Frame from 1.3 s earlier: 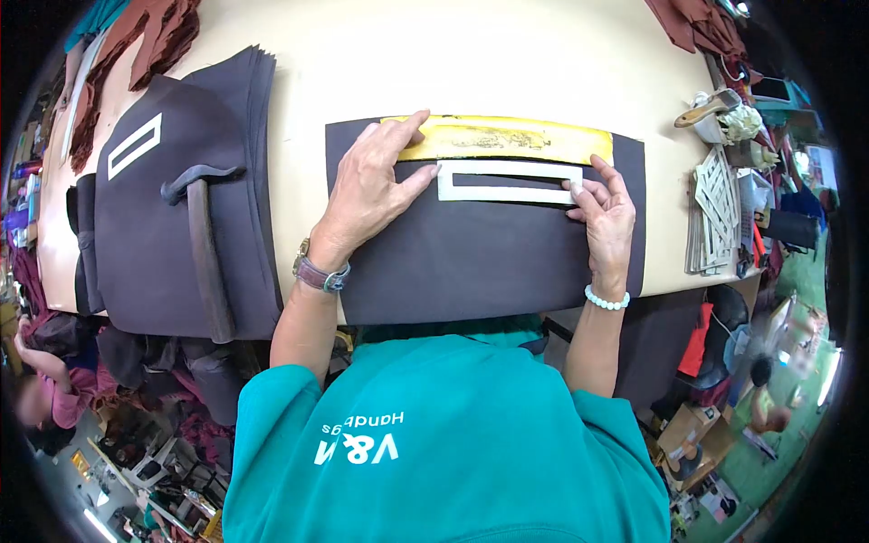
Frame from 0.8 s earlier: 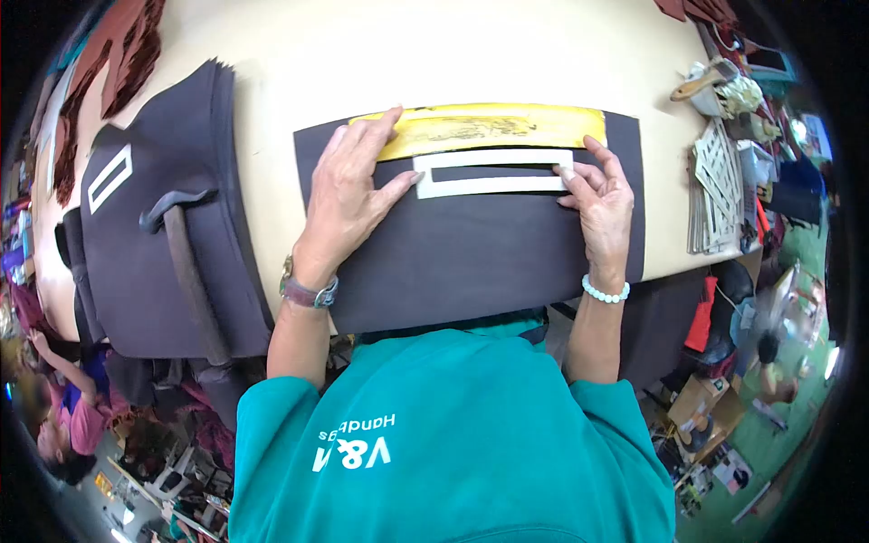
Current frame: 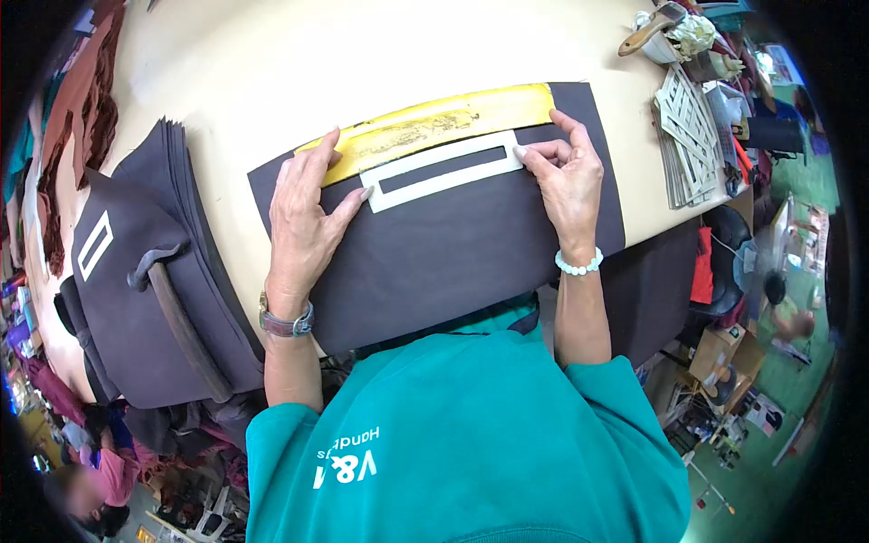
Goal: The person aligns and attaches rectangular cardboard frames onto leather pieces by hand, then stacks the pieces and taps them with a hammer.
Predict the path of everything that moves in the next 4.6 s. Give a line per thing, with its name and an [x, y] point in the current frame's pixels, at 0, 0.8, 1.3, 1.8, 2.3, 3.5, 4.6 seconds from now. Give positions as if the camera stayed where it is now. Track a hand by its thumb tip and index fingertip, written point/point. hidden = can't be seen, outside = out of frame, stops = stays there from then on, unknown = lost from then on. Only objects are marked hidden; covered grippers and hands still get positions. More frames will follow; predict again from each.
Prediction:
yellow template strip: [424, 128] [441, 127] [441, 127] [441, 127] [452, 110] [619, 96] [619, 96]
white rectangular cardboard frame: [441, 170] [462, 173] [451, 179] [451, 183] [451, 183] [53, 370] [93, 254]
dark leather piece: [441, 238] [441, 238] [441, 238] [441, 238] [448, 221] [151, 420] [167, 326]
left hand: [358, 195]/[338, 128] [359, 227]/[381, 190] [339, 232]/[383, 197] [351, 244]/[371, 207] [348, 237]/[304, 206] [53, 409]/[33, 398] [106, 219]/[82, 225]
right hand: [523, 149]/[547, 119] [390, 222]/[398, 165] [533, 165]/[556, 117] [526, 202]/[543, 154] [475, 124]/[466, 93] [121, 285]/[77, 255] [146, 220]/[138, 186]

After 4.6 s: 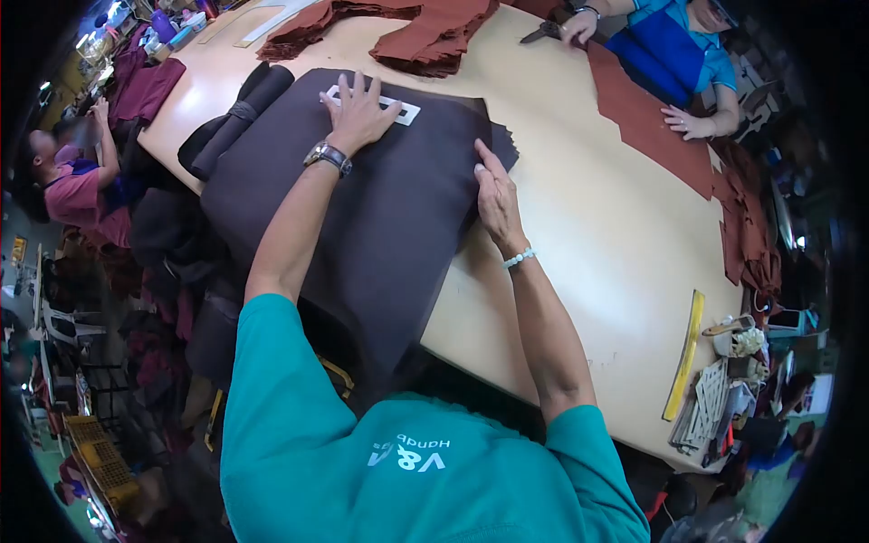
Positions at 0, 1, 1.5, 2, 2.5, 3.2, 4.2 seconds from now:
white rectangular cardboard frame: [372, 105] [369, 104] [374, 106] [348, 98] [461, 142] stops
dark leather piece: [373, 217] [368, 211] [360, 205] [390, 201] stops
wooden-handled hammer: hidden [518, 249] [404, 222] [434, 229] stops
dark leather piece: [614, 499] [614, 499] [614, 499] [614, 499] [619, 517] [606, 501] [628, 362]
left hand: [405, 108]/[375, 79] [421, 126]/[405, 96] [426, 126]/[404, 98] [370, 107]/[402, 99] [478, 167]/[478, 119] [544, 340]/[555, 307] [570, 373]/[573, 346]
right hand: [476, 168]/[481, 144] [568, 210]/[593, 176] [446, 187]/[455, 148] [647, 382]/[671, 377] [652, 466]/[652, 471] [648, 478]/[644, 477] [637, 374]/[618, 351]

